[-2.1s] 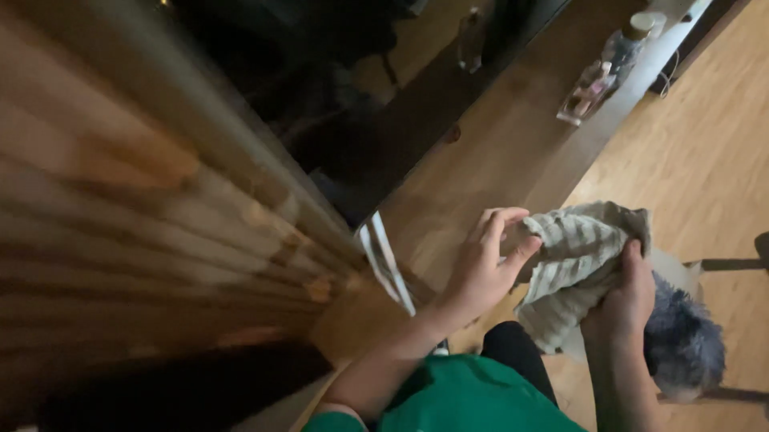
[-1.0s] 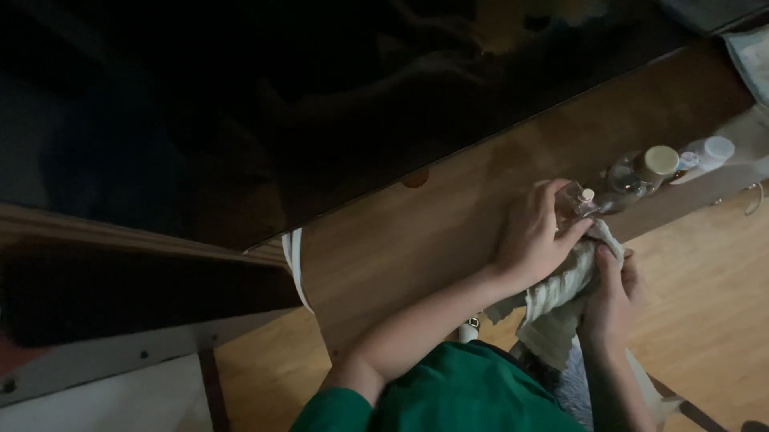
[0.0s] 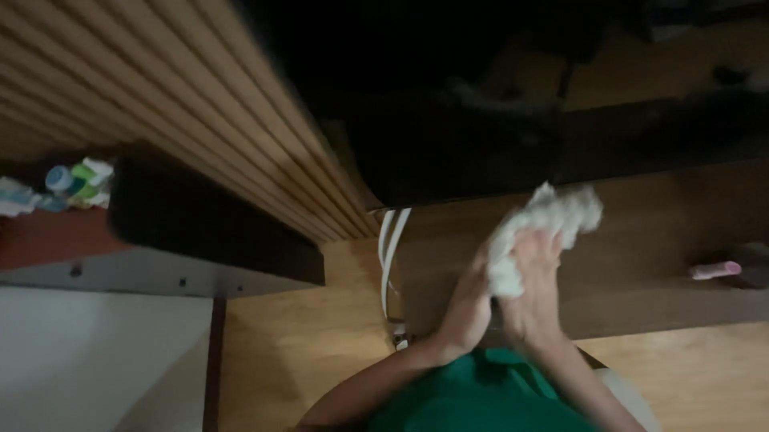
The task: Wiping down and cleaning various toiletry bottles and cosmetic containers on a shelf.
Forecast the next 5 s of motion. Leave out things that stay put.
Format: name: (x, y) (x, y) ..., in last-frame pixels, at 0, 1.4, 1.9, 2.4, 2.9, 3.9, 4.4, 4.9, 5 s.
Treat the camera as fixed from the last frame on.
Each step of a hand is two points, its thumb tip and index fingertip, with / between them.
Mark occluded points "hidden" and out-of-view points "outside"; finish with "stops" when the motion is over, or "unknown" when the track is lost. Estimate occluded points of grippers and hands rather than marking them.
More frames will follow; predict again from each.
pale gray-green cleaning cloth: (537, 228) (482, 284) (526, 287) (493, 274) (516, 290) (474, 301) (367, 320) (272, 336) (254, 339)
clear glass perfume bottle: hidden (468, 254) (500, 273) (496, 282) (492, 292) (426, 265) (386, 329) (65, 397) (42, 400)
left hand: (493, 266)/(506, 232) (439, 267)/(469, 238) (506, 317)/(480, 240) (479, 287)/(492, 246) (493, 323)/(499, 277) (403, 265)/(437, 220) (419, 336)/(378, 280) (110, 394)/(112, 324) (74, 399)/(97, 326)
right hand: (502, 285)/(513, 237) (486, 303)/(498, 263) (517, 283)/(501, 271) (500, 283)/(508, 246) (534, 268)/(513, 269) (473, 326)/(472, 294) unknown

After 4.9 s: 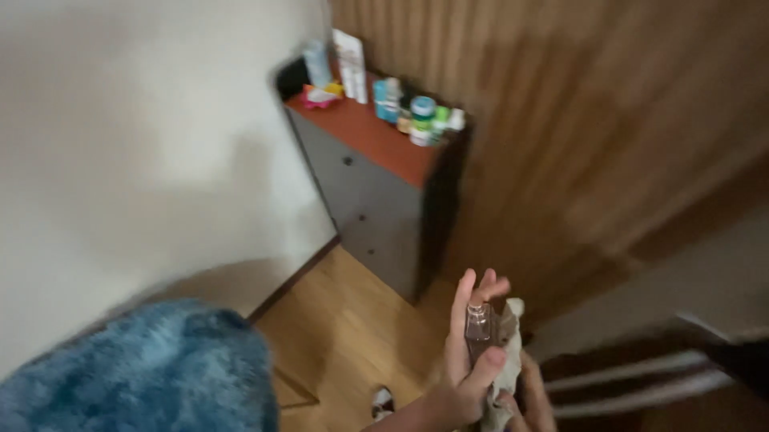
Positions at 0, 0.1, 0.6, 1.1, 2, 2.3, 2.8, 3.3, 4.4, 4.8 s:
pale gray-green cleaning cloth: (491, 360) (471, 348) (409, 269) (382, 196) (350, 170) (349, 170) (351, 169) (350, 142) (479, 400) outside
clear glass perfume bottle: (481, 331) (436, 309) (361, 247) (331, 158) (344, 105) (344, 103) (344, 99) stops
left hand: (493, 350)/(471, 277) (443, 323)/(439, 263) (377, 268)/(376, 243) (342, 177)/(336, 157) (347, 120)/(343, 109) (344, 121)/(335, 117) (344, 118)/(336, 116) (338, 142)/(341, 134) (494, 364)/(496, 362) outside

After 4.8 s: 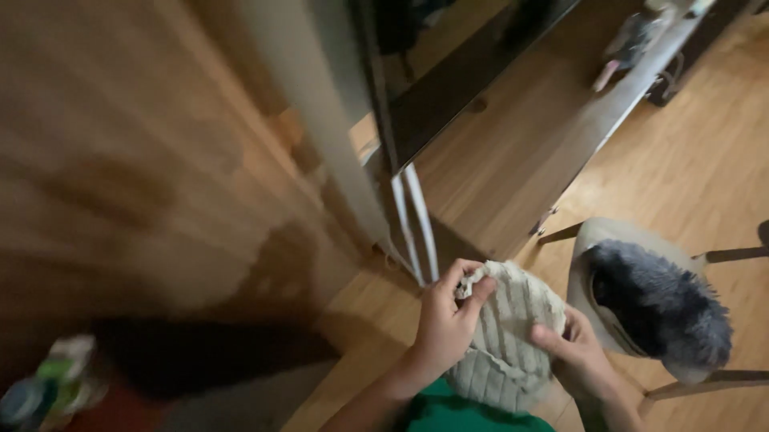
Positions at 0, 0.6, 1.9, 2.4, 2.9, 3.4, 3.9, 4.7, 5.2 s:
pale gray-green cleaning cloth: (507, 338) (659, 162) (583, 42) (527, 75) (444, 156) (381, 291) (298, 412) outside outside
small pink lip balm tube: (606, 76) (606, 76) (585, 88) (505, 110) (442, 169) (346, 331) outside outside (68, 416)
left hand: (493, 279)/(486, 275) (609, 114)/(598, 111) (601, 60)/(596, 48) (511, 120)/(511, 99) (466, 154)/(430, 148) (354, 335)/(336, 332) outside outside (59, 416)/(52, 411)
right hand: (536, 327)/(522, 298) (685, 145)/(672, 136) (610, 33)/(567, 47) (530, 78)/(504, 70) (451, 158)/(435, 164) (382, 296)/(360, 291) (278, 412)/(273, 411) outside/(129, 431) outside/(120, 418)

